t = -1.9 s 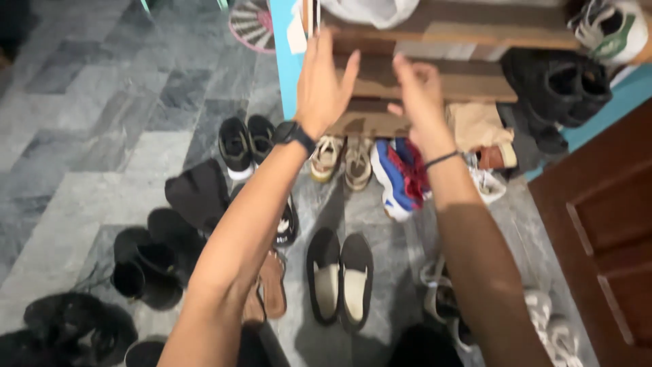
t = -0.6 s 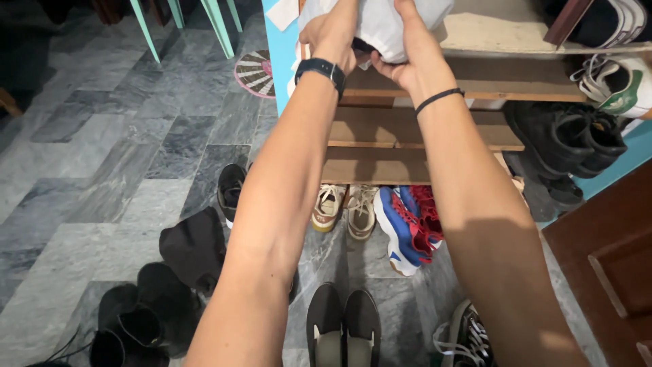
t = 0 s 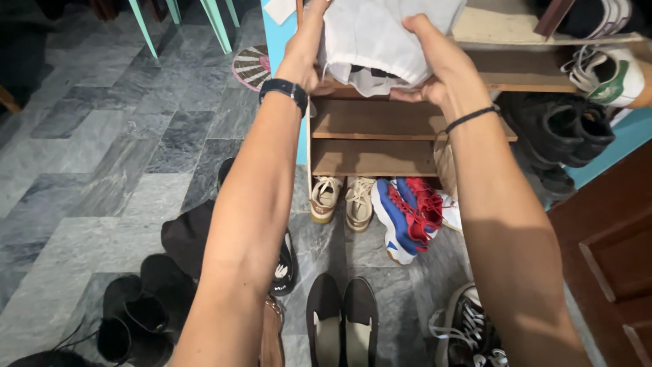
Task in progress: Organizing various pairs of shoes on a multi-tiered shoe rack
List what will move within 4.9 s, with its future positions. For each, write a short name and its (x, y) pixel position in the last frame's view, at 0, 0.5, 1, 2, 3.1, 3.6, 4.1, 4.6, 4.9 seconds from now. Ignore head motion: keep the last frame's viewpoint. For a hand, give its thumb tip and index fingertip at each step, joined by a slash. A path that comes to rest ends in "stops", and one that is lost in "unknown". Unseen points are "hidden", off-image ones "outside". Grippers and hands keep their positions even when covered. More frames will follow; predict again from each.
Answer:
white drawstring shoe bag: (375, 39) (387, 63) (354, 149) (323, 299) (305, 342) (297, 363) (250, 342) (153, 262) (132, 244)
left hand: outside/(338, 17) (343, 56)/(359, 58) (304, 213)/(294, 171) (279, 282)/(289, 282) (254, 331)/(270, 312) (248, 334)/(269, 323) (183, 328)/(200, 316) (78, 252)/(88, 250) (64, 231)/(73, 237)
right hand: (405, 21)/(402, 30) (407, 76)/(404, 67) (402, 189)/(384, 166) (364, 272)/(353, 263) (329, 295)/(332, 281) (304, 316)/(300, 311) (237, 288)/(234, 289) (123, 204)/(139, 210) (105, 193)/(124, 198)

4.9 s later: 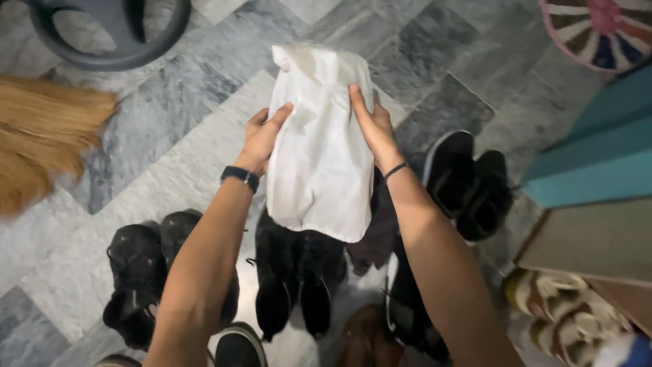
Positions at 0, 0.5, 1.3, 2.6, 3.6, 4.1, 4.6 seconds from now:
white drawstring shoe bag: (321, 143) (303, 124) (306, 129) (321, 123) stops
left hand: (288, 107)/(287, 111) (280, 98)/(266, 99) (277, 124)/(270, 120) outside unknown
right hand: (354, 88)/(355, 95) (318, 74)/(328, 85) (329, 101)/(336, 102) outside unknown

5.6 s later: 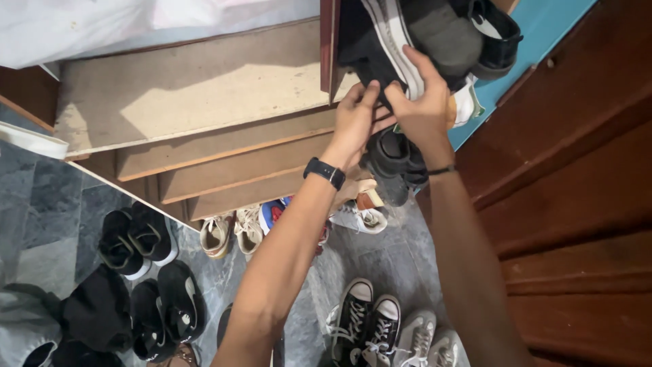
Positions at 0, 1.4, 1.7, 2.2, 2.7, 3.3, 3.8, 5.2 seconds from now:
pair of black slip-on sneakers with white soles: (385, 46) (176, 286) outside outside outside outside outside outside
left hand: (376, 82)/(383, 84) (233, 254)/(202, 217) (147, 329)/(79, 317) outside outside outside outside (215, 347)/(183, 333)
right hand: (395, 84)/(407, 48) (243, 254)/(250, 234) (141, 321)/(163, 307) outside outside outside outside (226, 342)/(220, 312)

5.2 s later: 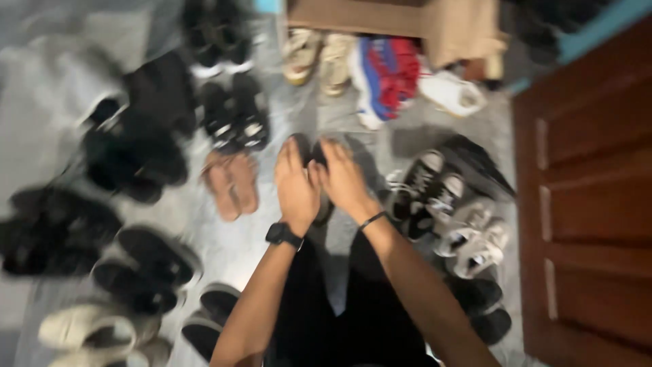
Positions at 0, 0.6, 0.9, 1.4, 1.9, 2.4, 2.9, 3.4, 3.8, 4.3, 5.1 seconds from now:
black pointed dress shoe: (479, 166) (479, 166) (479, 166) (486, 169) (500, 128) (564, 12) outside outside outside outside outside
left hand: (311, 163)/(288, 139) (477, 123)/(474, 96) (487, 133)/(490, 113) (469, 165)/(477, 149) (496, 132)/(504, 121) (557, 38)/(547, 31) outside outside outside outside (600, 13)/outside
right hand: (318, 165)/(323, 136) (477, 127)/(496, 110) (491, 140)/(507, 127) (480, 165)/(492, 145) (499, 139)/(502, 122) (572, 35)/(579, 13) outside outside outside outside outside

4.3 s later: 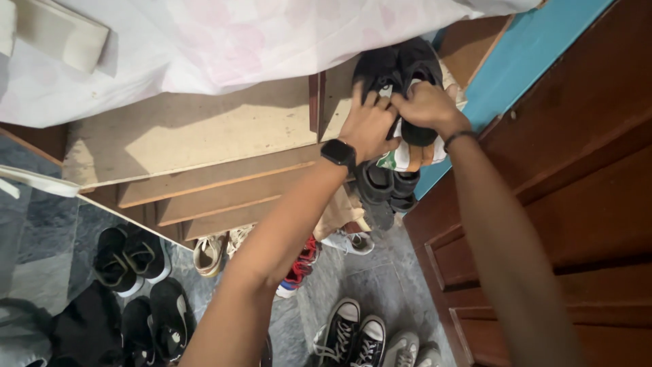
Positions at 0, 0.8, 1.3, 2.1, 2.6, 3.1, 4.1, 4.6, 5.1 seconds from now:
black pointed dress shoe: (377, 77) (383, 90) (295, 211) outside outside outside outside outside hidden
black pointed dress shoe: (420, 77) (433, 67) (360, 128) outside outside outside outside stops
left hand: (395, 143)/(391, 112) (408, 151)/(400, 118) (350, 221)/(353, 218) outside outside outside outside outside outside
right hand: (395, 94)/(412, 97) (413, 103)/(422, 97) (371, 183)/(374, 179) outside outside outside outside outside outside

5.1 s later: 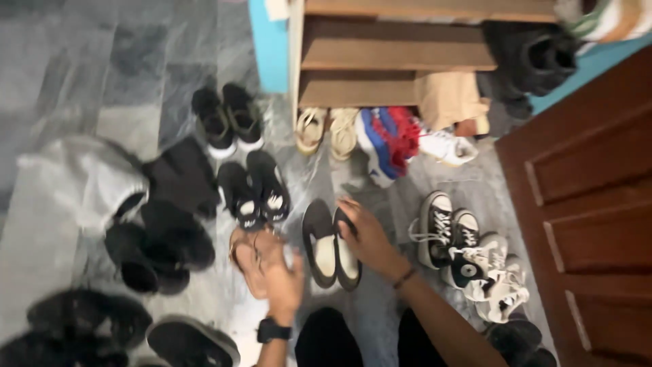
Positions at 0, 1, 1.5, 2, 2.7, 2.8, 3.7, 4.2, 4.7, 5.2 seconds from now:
pair of dark gray leather lace-up shoes: (532, 56) (532, 56) (532, 56) (542, 30) (528, 40) (523, 44) (360, 184) outside outside hidden
left hand: (288, 246)/(281, 236) (469, 114)/(468, 80) (507, 101)/(512, 80) (526, 60)/(539, 38) (506, 86)/(508, 86) (498, 96)/(500, 97) (388, 267)/(385, 255) outside outside outside
right hand: (341, 224)/(339, 202) (498, 132)/(520, 105) (527, 105)/(541, 86) (540, 68)/(558, 37) (534, 85)/(531, 73) (528, 93)/(527, 82) (398, 241)/(402, 236) outside outside outside

